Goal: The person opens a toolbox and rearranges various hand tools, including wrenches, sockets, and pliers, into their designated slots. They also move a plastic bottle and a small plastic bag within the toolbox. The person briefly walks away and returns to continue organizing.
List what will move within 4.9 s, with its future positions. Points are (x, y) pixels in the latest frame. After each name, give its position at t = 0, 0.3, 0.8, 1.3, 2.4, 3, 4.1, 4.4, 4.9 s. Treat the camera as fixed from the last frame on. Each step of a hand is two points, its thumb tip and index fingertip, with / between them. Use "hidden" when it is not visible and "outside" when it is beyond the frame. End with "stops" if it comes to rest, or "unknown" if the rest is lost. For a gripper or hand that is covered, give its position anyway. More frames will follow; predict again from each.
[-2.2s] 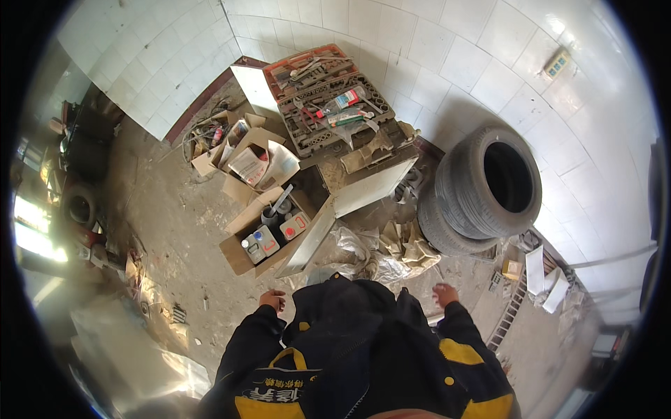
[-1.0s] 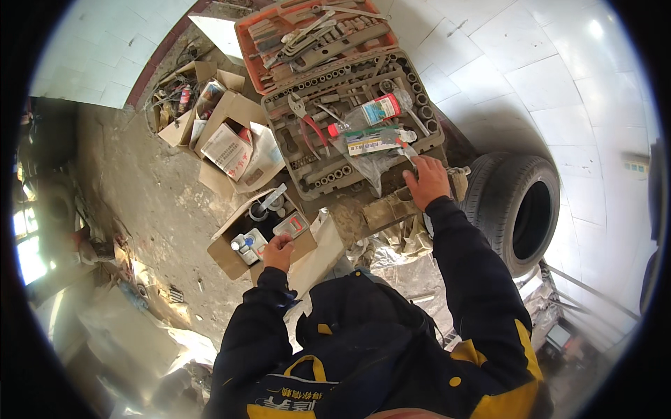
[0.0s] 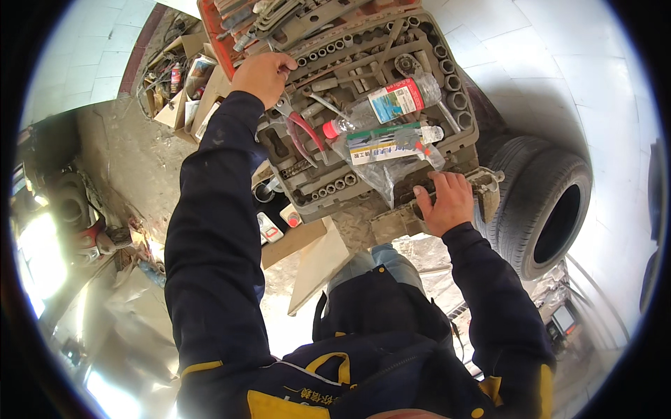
small steel socket: hidden hidden hidden (294, 89) (328, 101) (335, 116) (312, 66) hidden hidden
left hand: (285, 74)/(290, 66) (293, 76)/(298, 73) (299, 70)/(304, 65) (274, 79)/(282, 72) (313, 96)/(321, 81) (327, 118)/(329, 111) (309, 65)/(309, 61) (313, 71)/(313, 68) (316, 74)/(316, 71)
right hand: (419, 189)/(432, 175) (422, 188)/(433, 175) (423, 185)/(433, 175) (425, 182)/(435, 173) (430, 175)/(439, 169) stops

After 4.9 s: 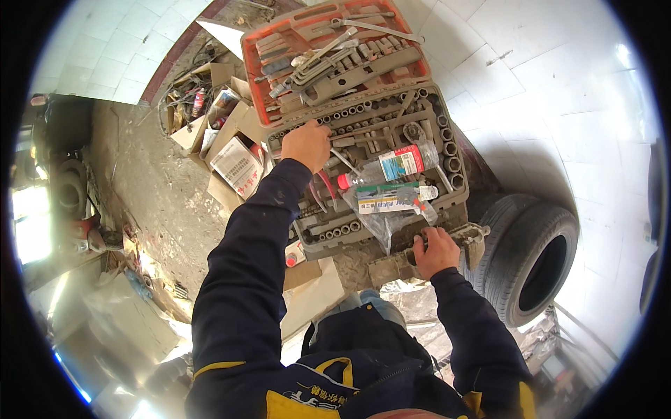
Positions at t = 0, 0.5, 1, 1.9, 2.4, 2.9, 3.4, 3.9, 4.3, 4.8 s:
slim metal wrench: (352, 134) (352, 134) (352, 134) (350, 140) (349, 116) (326, 78) (311, 89) (311, 89) hidden hidden
left hand: (326, 140)/(326, 137) (328, 143)/(328, 137) (327, 140)/(326, 135) (323, 150)/(325, 144) (323, 131)/(324, 124) (306, 106)/(308, 96) (292, 124)/(294, 114) (279, 118)/(280, 109) (308, 122)/(311, 115) (304, 136)/(304, 127)

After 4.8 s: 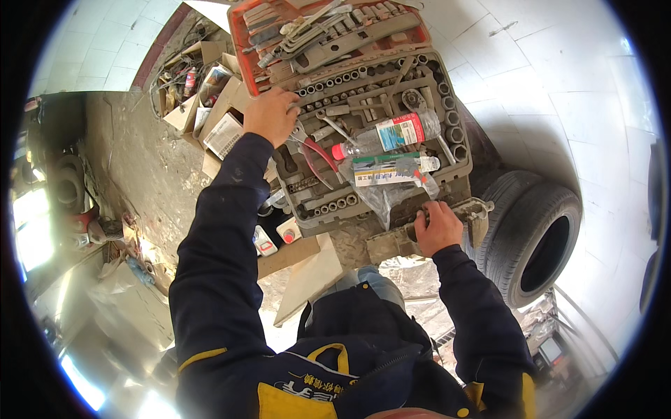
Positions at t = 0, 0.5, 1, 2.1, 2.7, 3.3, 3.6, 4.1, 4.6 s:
short steel socket: hidden hidden hidden (290, 118) (269, 115) (279, 117) (273, 108) (290, 110) hidden
left hand: (295, 106)/(296, 97) (308, 110)/(306, 99) (300, 136)/(288, 131) (292, 116)/(281, 125) (264, 118)/(266, 113) (277, 116)/(272, 116) (270, 111)/(272, 106) (288, 117)/(288, 108) (297, 114)/(296, 109)

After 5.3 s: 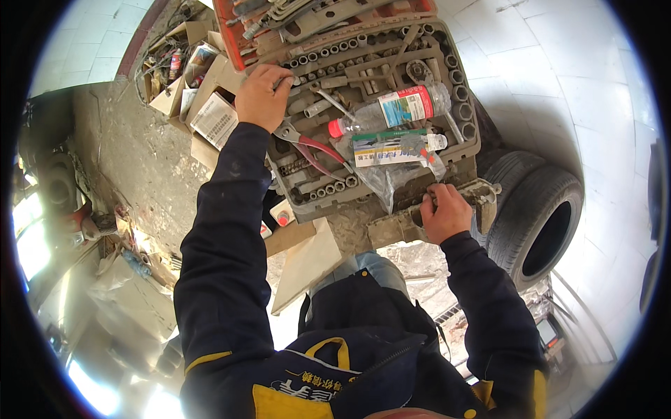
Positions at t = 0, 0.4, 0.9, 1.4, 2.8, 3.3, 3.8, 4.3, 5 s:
shiny steel socket: (295, 81) (291, 84) (298, 82) (301, 78) (305, 78) (261, 96) (274, 100) (264, 101) (313, 94)
left hand: (289, 79)/(288, 75) (288, 83)/(287, 80) (297, 82)/(296, 77) (288, 65)/(293, 57) (299, 78)/(295, 73) (257, 92)/(259, 87) (267, 96)/(271, 93) (251, 86)/(257, 87) (331, 101)/(323, 88)

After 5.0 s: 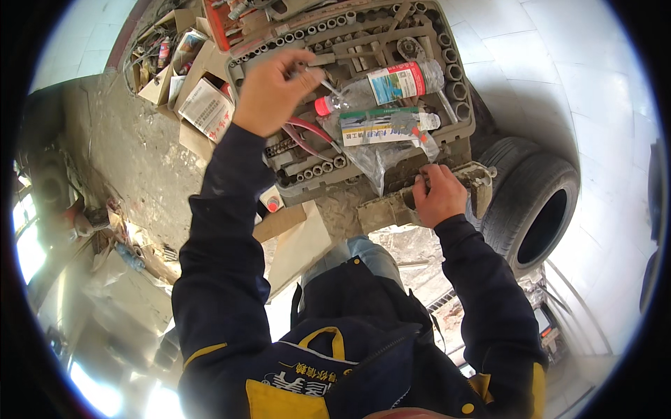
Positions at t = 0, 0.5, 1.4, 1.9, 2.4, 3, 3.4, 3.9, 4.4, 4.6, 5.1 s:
clear plastic bottle with red cap: (383, 88) (385, 85) (394, 64) outside stops
clear plastic bag with green and white package: (380, 133) (380, 133) (385, 132) (375, 81) (381, 26) (349, 17) (381, 91) (363, 119) (364, 127) stops
small white tube with green cap: (427, 122) (427, 122) (427, 122) (427, 122) (427, 122) (427, 122) (427, 122) (427, 122) (428, 84) (430, 90) (431, 101)
left hand: (318, 77)/(309, 65) (337, 106)/(322, 79) (361, 152)/(354, 109) (351, 94)/(336, 54) (355, 30)/(334, 22) (324, 19)/(309, 14) (350, 112)/(334, 67) (339, 146)/(328, 105) (344, 152)/(335, 113) stops

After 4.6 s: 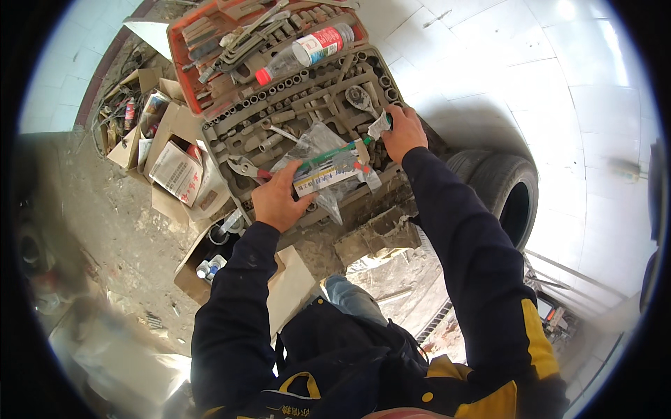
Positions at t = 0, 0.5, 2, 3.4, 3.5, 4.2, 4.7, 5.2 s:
small white tube with green cap: (379, 128) (380, 138) (357, 144) hidden hidden hidden hidden hidden
shiny steel socket: hidden hidden hidden (230, 296) (230, 290) (248, 244) (257, 229) (262, 213)
left hand: (313, 197)/(300, 164) (315, 196)/(301, 163) (317, 197)/(296, 160) (237, 291)/(224, 285) (238, 286)/(225, 279) (251, 245)/(251, 235) (255, 231)/(256, 224) (269, 220)/(262, 206)
right hand: (386, 131)/(387, 108) (390, 140)/(390, 133) (373, 141)/(368, 134) (254, 252)/(262, 244) (273, 257)/(280, 246) (414, 203)/(429, 186) (413, 199)/(423, 190) (412, 201)/(422, 194)

